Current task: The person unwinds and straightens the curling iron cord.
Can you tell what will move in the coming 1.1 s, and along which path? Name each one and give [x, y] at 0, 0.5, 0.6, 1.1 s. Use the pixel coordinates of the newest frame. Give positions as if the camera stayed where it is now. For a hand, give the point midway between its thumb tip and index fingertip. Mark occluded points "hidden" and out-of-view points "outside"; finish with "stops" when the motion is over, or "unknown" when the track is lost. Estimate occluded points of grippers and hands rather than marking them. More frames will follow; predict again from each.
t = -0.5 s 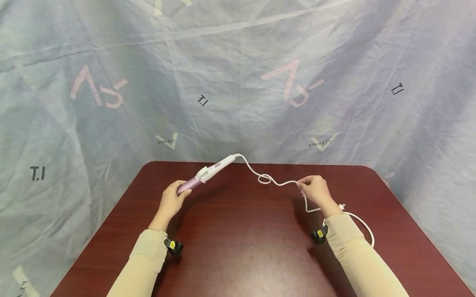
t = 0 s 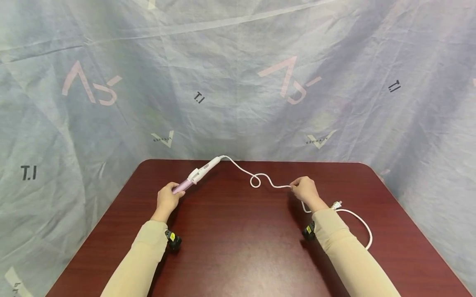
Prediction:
left hand: [181, 189] [183, 195] [183, 194] [189, 183]

